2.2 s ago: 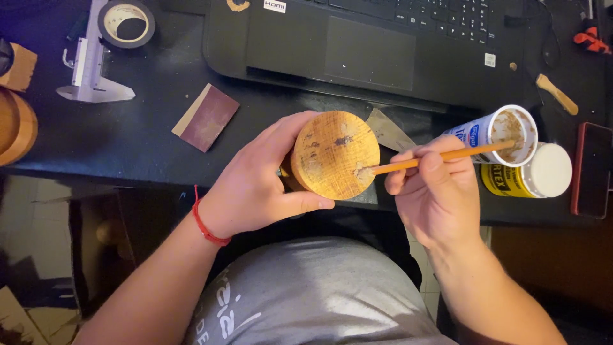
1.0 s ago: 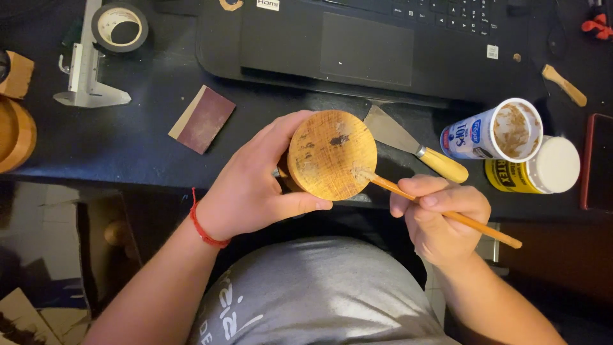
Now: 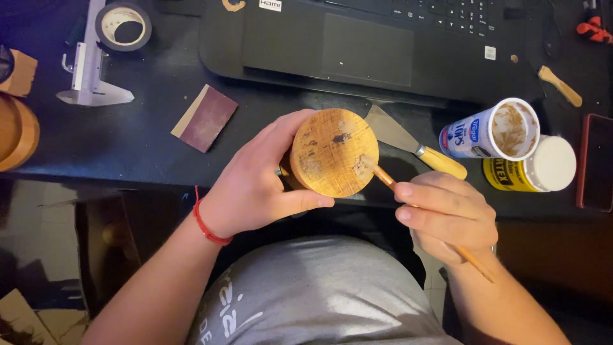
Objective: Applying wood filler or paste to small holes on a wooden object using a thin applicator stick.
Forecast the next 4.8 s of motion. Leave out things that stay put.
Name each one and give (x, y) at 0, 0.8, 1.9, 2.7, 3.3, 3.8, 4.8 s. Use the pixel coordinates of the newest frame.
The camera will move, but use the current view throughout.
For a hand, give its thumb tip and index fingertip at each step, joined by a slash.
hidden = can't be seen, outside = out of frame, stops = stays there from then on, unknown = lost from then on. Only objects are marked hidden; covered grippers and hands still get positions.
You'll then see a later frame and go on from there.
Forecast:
thin orange applicator stick: (431, 221) (435, 237) (454, 224) (438, 218) (454, 207) (452, 215) (456, 232)
right hand: (412, 207)/(399, 214) (409, 227)/(407, 235) (420, 211)/(420, 212) (410, 208)/(408, 208) (429, 202)/(425, 195) (421, 214)/(419, 213) (424, 226)/(413, 211)

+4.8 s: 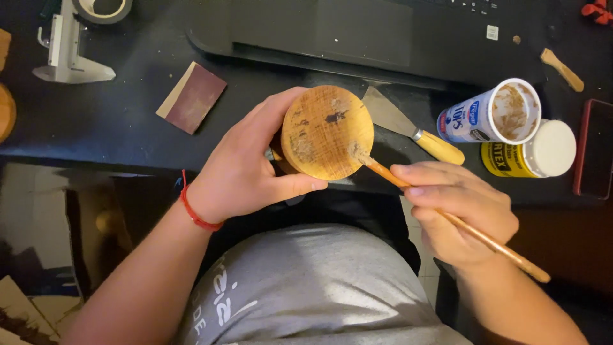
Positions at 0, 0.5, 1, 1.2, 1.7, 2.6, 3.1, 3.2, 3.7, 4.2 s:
thin orange applicator stick: (452, 216) (484, 149) (489, 148) (481, 117) (479, 137) (478, 138) (493, 141) (490, 146) (445, 169) (480, 188)
right hand: (419, 210)/(408, 195) (401, 146)/(407, 141) (453, 145)/(451, 133) (458, 116)/(434, 124) (439, 131)/(427, 135) (445, 136)/(425, 140) (445, 140)/(430, 135) (462, 147)/(438, 137) (430, 172)/(417, 161) (444, 184)/(445, 181)

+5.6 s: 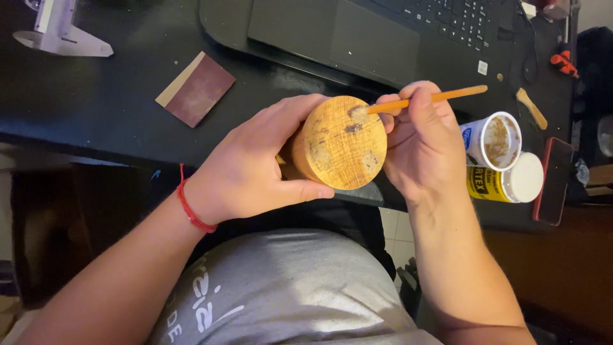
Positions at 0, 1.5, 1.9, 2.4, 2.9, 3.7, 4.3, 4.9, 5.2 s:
thin orange applicator stick: (421, 100) (479, 73) (503, 52) (462, 54) (505, 96) (511, 136) (459, 138) (477, 137) (466, 107)
right hand: (419, 92)/(402, 97) (398, 81)/(403, 87) (431, 61)/(429, 74) (436, 53)/(423, 71) (424, 108)/(420, 98) (452, 114)/(474, 123) (372, 144)/(380, 135) (437, 129)/(468, 125) (386, 119)/(402, 121)

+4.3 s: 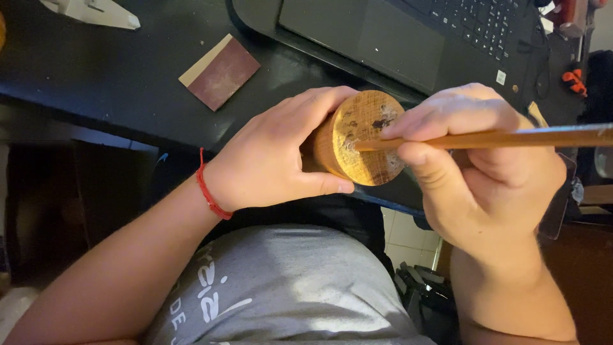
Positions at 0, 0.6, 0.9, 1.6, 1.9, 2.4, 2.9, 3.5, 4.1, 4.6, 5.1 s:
thin orange applicator stick: (498, 139) (517, 139) (505, 108) (494, 69) (461, 59) (470, 67) (467, 54) (497, 74) (458, 63) (389, 55) (504, 55)
right hand: (406, 139)/(413, 131) (479, 128)/(506, 127) (422, 114)/(435, 119) (416, 111)/(420, 99) (407, 90)/(414, 80) (414, 98)/(420, 94) (416, 74)/(426, 78) (419, 98)/(425, 99) (412, 89)/(415, 95) (370, 69)/(352, 53) (498, 53)/(484, 61)

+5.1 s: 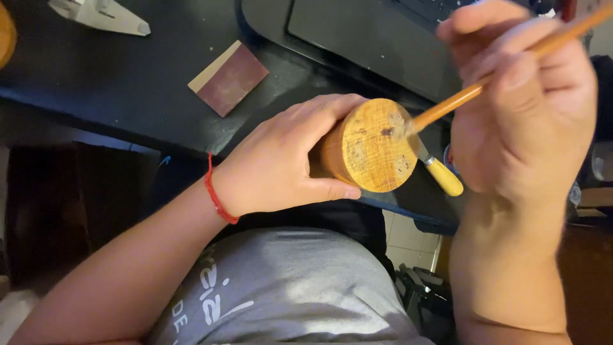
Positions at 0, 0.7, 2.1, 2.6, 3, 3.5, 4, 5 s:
thin orange applicator stick: (512, 67) (506, 160) (527, 158) (532, 163) (532, 164) (536, 170) (536, 180) (527, 157)
right hand: (508, 65)/(492, 72) (466, 159)/(479, 149) (535, 153)/(532, 144) (512, 159)/(517, 150) (499, 158)/(501, 153) (474, 168)/(485, 161) (480, 177)/(484, 169) (486, 147)/(479, 162)

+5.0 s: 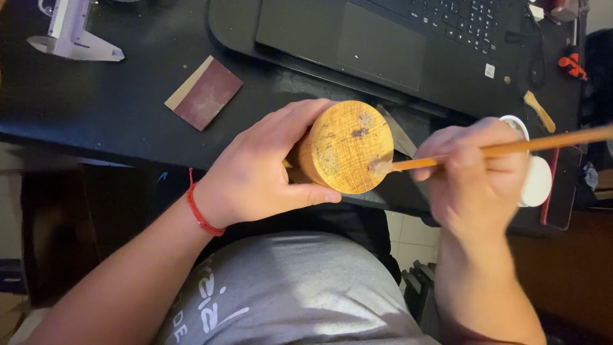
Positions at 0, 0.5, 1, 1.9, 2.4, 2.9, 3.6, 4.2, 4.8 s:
thin orange applicator stick: (498, 149) (502, 155) (506, 167) (509, 168) (507, 170) (504, 168) (502, 168) (498, 167) (496, 166)
right hand: (456, 142)/(453, 157) (522, 157)/(502, 142) (503, 173)/(489, 152) (453, 162)/(447, 157) (470, 160)/(464, 155) (483, 159)/(474, 150) (508, 167)/(494, 153) (489, 163)/(480, 151) (476, 164)/(469, 150)

